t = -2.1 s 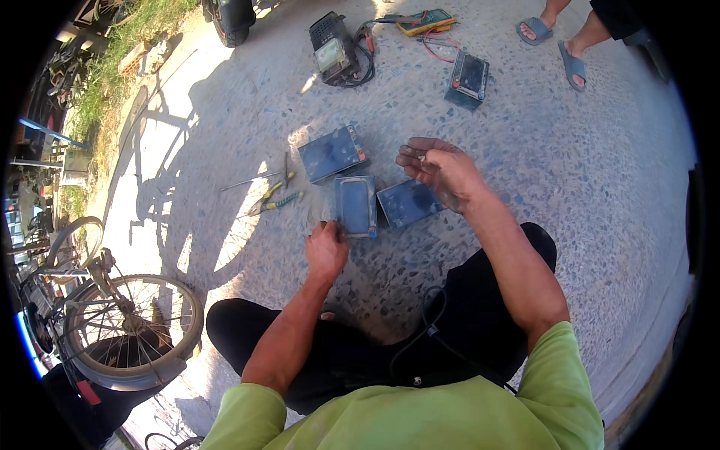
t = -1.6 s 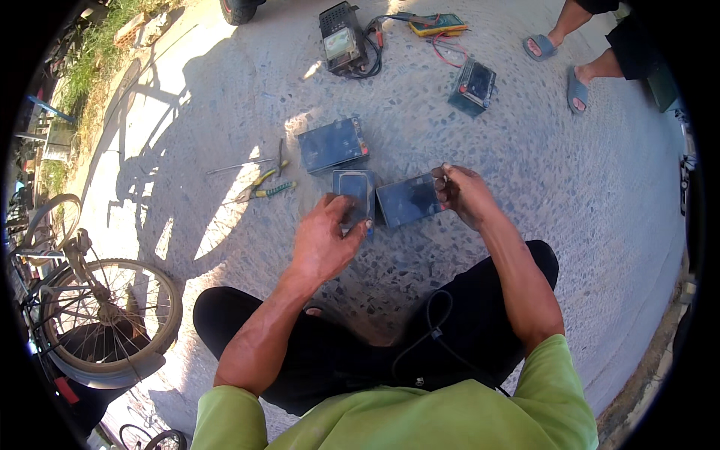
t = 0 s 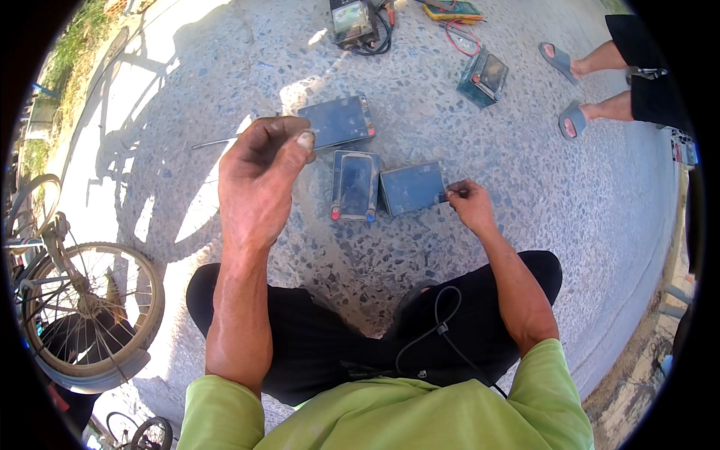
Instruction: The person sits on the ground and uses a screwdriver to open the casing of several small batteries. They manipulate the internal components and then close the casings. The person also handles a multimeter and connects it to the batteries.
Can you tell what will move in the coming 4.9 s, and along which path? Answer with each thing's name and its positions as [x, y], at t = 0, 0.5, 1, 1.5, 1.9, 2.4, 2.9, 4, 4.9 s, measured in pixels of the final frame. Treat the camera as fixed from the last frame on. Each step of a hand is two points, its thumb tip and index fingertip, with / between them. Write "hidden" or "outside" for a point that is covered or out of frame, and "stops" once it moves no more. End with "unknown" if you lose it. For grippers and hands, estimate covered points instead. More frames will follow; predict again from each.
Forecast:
left hand: [307, 138]/[306, 129] [306, 140]/[305, 129] [315, 144]/[312, 133] [314, 146]/[312, 135] [320, 148]/[317, 136] unknown

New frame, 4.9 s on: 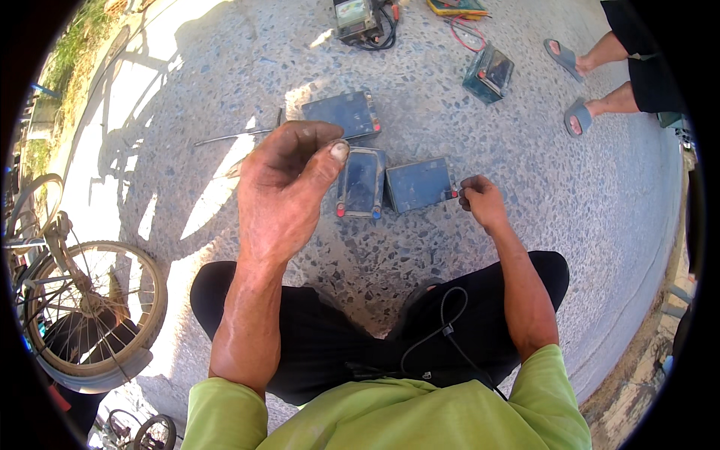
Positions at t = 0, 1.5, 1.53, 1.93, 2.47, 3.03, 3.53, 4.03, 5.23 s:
left hand: [340, 151]/[335, 137] [338, 156]/[332, 144] [338, 155]/[333, 144] [332, 153]/[330, 141] [323, 153]/[322, 143] [317, 136]/[321, 128] [319, 126]/[325, 122] [286, 128]/[293, 124] [232, 222]/[227, 209]
right hand: [461, 189]/[462, 186] [451, 192]/[460, 192] [451, 192]/[460, 192] [451, 190]/[457, 187] [447, 192]/[451, 187] [451, 188]/[458, 189] [454, 186]/[462, 191] [462, 185]/[465, 192] [382, 39]/[394, 45]

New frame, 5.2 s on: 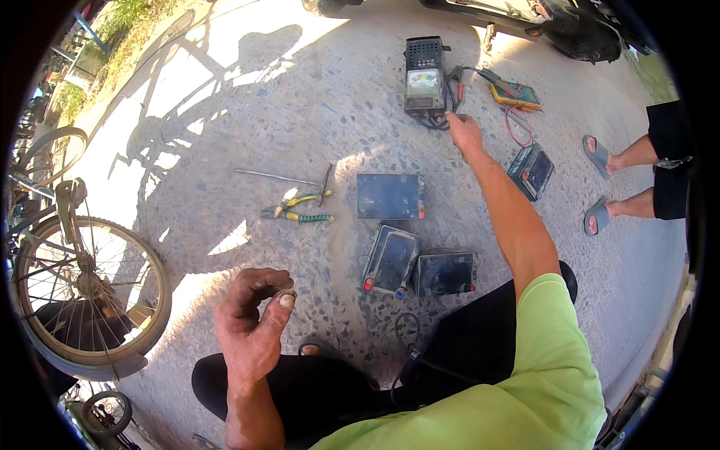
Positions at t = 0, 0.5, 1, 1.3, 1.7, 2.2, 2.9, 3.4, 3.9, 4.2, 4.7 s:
battery load tester with analog dial: [424, 77] [428, 83] [409, 71] [328, 88] [228, 65] [145, 83] [128, 100] [167, 76] [189, 75] [216, 78] [213, 103]
black tester clamp: [499, 83] [499, 83] hidden hidden hidden hidden [465, 194] [451, 207] [444, 243] [450, 176] [433, 179]
left hand: [289, 296]/[282, 279] [332, 290]/[322, 272] [370, 200]/[356, 176] [370, 173]/[385, 118] [219, 124]/[283, 65] [21, 221]/[90, 78] [43, 204]/[89, 105] [84, 142]/[155, 73] [106, 127]/[172, 69] [159, 113]/[209, 69] [160, 139]/[206, 101]
right hand: [447, 117]/[455, 124] [440, 104]/[444, 120] [485, 103]/[475, 107] [496, 99]/[459, 79] [456, 129]/[422, 79] [383, 237]/[369, 185] [455, 144]/[450, 144] [473, 143]/[437, 148] [491, 140]/[426, 143] [457, 116]/[454, 119] [428, 126]/[433, 133]

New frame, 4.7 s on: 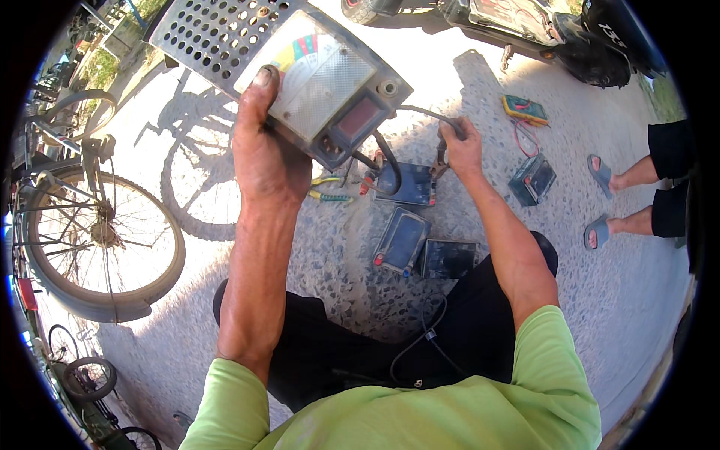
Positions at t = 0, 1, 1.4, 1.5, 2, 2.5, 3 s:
battery load tester with analog dial: [287, 67] [303, 63] [297, 65] [290, 66] [281, 65] [292, 68] [339, 68]
red tester clamp: [369, 178] [369, 178] [381, 218] [386, 240] [404, 310] [415, 292] [436, 180]
left hand: [260, 74]/[287, 63] [242, 67]/[283, 48] [240, 66]/[284, 47] [240, 66]/[280, 51] [235, 67]/[273, 50] [245, 67]/[279, 51] [322, 66]/[336, 58]
right hand: [440, 123]/[445, 130] [412, 206]/[421, 157] [393, 220]/[399, 193] [398, 236]/[402, 223] [404, 290]/[364, 293] [418, 277]/[361, 275] [428, 174]/[430, 161]

